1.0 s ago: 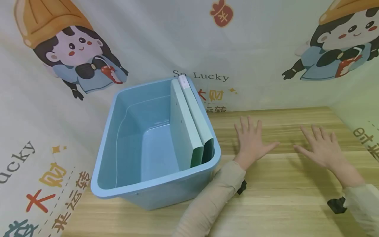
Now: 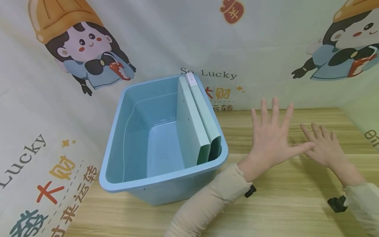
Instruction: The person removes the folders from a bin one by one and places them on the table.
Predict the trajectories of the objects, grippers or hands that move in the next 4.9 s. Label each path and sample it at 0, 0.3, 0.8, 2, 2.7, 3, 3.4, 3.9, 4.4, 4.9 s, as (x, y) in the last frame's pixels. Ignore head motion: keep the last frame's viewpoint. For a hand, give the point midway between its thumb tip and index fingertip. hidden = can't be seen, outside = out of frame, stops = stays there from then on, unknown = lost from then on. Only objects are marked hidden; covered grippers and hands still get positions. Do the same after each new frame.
left hand: (290, 124) (283, 123) (248, 132) (182, 169) (180, 175) stops
right hand: (286, 133) (285, 132) (287, 131) (277, 125) (259, 114) (251, 113) (241, 113) (216, 121) (199, 126) (196, 130)

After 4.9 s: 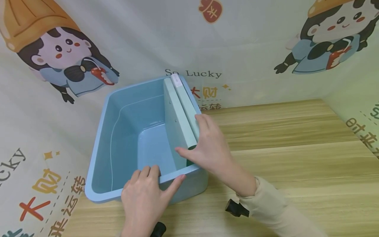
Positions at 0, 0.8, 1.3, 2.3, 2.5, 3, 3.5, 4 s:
plain mint green folder: (176, 125) (176, 126) (175, 126) (176, 123) (177, 121) (171, 117) (179, 108) (187, 95)
right hand: (183, 131) (190, 132) (190, 134) (191, 125) (193, 121) (202, 109) (216, 97) (239, 87)

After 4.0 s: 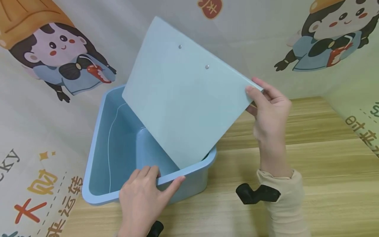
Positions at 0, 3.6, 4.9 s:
plain mint green folder: (187, 93) hidden (239, 136)

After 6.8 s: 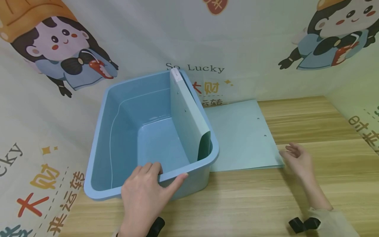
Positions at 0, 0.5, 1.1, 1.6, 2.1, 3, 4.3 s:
right hand: (273, 144) (263, 130) (243, 113) (228, 109) (210, 107) (187, 113) (191, 119)

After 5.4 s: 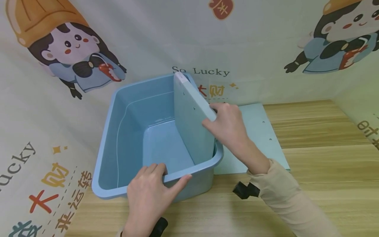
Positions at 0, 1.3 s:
mint green folder with white label: (192, 120) (200, 113)
right hand: (202, 115) (237, 102)

